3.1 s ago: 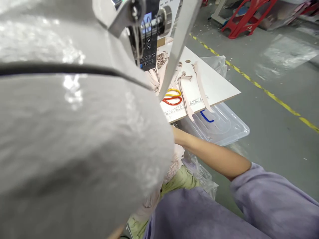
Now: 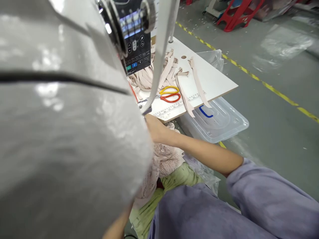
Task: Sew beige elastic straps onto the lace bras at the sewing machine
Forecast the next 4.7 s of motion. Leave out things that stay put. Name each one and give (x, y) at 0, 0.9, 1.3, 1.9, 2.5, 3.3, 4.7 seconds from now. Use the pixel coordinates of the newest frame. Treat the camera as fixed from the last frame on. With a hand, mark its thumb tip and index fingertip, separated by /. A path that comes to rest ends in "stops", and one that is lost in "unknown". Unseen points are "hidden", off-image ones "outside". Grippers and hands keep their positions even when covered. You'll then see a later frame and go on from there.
beige lace bra: (149, 181) (148, 173) (149, 172) (241, 228) (158, 175) (160, 201) (159, 216)
beige elastic strap: hidden (133, 150) (135, 151) (178, 137) (203, 141) (156, 182) (151, 199)
left hand: (132, 162)/(132, 153) (131, 160)/(129, 162) (132, 160)/(126, 158) (207, 212)/(201, 214) (121, 184)/(114, 179) (149, 195)/(153, 192) (146, 195)/(149, 193)
right hand: (134, 130)/(133, 129) (135, 129)/(134, 128) (139, 128)/(139, 129) (187, 140)/(185, 139) (226, 107)/(232, 113) (158, 187)/(159, 185) (154, 207)/(150, 209)

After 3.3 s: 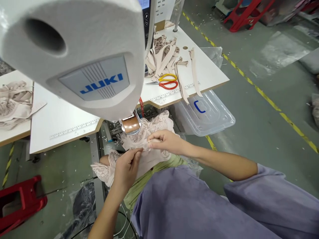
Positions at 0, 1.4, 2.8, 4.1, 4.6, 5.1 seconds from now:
beige lace bra: (147, 158) (145, 163) (143, 155) (138, 138) (142, 132) (153, 130)
beige elastic strap: (146, 145) (140, 152) (140, 142) (129, 124) hidden hidden
left hand: (139, 153)/(142, 153) (136, 151)/(139, 151) (138, 146)/(140, 142) (117, 135)/(129, 128) (124, 130)/(128, 123) (127, 127)/(131, 115)
right hand: (146, 147)/(148, 148) (142, 156)/(138, 158) (145, 147)/(145, 150) (137, 124)/(131, 124) (137, 117)/(129, 111) (135, 111)/(124, 108)

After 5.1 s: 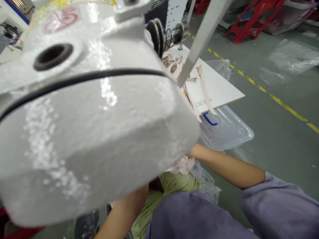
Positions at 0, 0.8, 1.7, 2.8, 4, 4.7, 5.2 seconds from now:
beige lace bra: (172, 169) (155, 163) (139, 202) (156, 179) (150, 189) (149, 185) (149, 182)
red and yellow scissors: (180, 103) (180, 103) (180, 103) (180, 103) (167, 194) (166, 191) (168, 186)
beige elastic strap: hidden hidden (128, 183) (147, 171) (149, 199) (146, 197) (144, 192)
left hand: (141, 161)/(145, 148) (136, 162)/(135, 156) (123, 193)/(125, 190) (147, 173)/(147, 183) (140, 184)/(146, 186) (139, 177)/(142, 181) (138, 176)/(141, 183)
right hand: (149, 140)/(137, 138) (150, 145)/(142, 134) (132, 176)/(130, 176) (154, 176)/(149, 174) (169, 191)/(162, 181) (170, 195)/(162, 181) (171, 187)/(165, 177)

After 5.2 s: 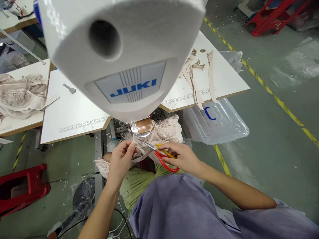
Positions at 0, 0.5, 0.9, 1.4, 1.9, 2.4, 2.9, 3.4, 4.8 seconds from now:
beige lace bra: (145, 150) (164, 154) (159, 161) (159, 138) (156, 131) (156, 130) (156, 129) (156, 131) (159, 158)
red and yellow scissors: (161, 154) (175, 103) (174, 95) (174, 85) stops
beige elastic strap: (140, 157) (141, 158) (154, 147) (146, 124) hidden hidden hidden hidden hidden
left hand: (135, 143)/(138, 151) (133, 147)/(137, 144) (151, 155)/(151, 158) (145, 136)/(144, 129) (142, 131)/(143, 126) (142, 130)/(143, 126) (138, 132)/(139, 126) (140, 130)/(140, 125) (149, 158)/(152, 158)
right hand: (164, 157)/(159, 150) (171, 98)/(170, 95) (160, 172)/(154, 152) (150, 113)/(154, 116) (141, 105)/(141, 105) (142, 105)/(140, 104) (144, 105)/(143, 103) (148, 105)/(146, 104) unknown

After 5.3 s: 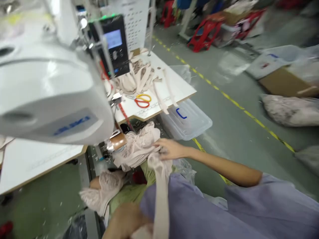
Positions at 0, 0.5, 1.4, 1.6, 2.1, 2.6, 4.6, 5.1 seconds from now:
beige lace bra: (160, 186) (152, 171) (157, 182) (146, 180) (137, 185) (138, 180) (129, 158) (131, 154)
beige elastic strap: (169, 88) (169, 88) (167, 91) (165, 119) (138, 154) (134, 155) hidden hidden
right hand: (161, 161)/(153, 149) (169, 164)/(163, 164) (177, 100)/(178, 104) (167, 129)/(165, 131) (135, 164)/(133, 168) (128, 164)/(130, 168) unknown

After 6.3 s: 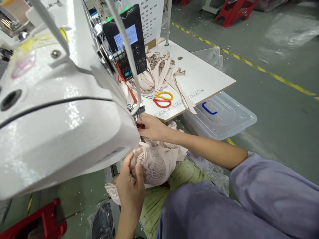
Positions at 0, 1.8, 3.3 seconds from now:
beige lace bra: (155, 164) (151, 164) (165, 214)
right hand: (134, 130)/(134, 131) (148, 143)/(148, 139) (182, 192)/(185, 193)

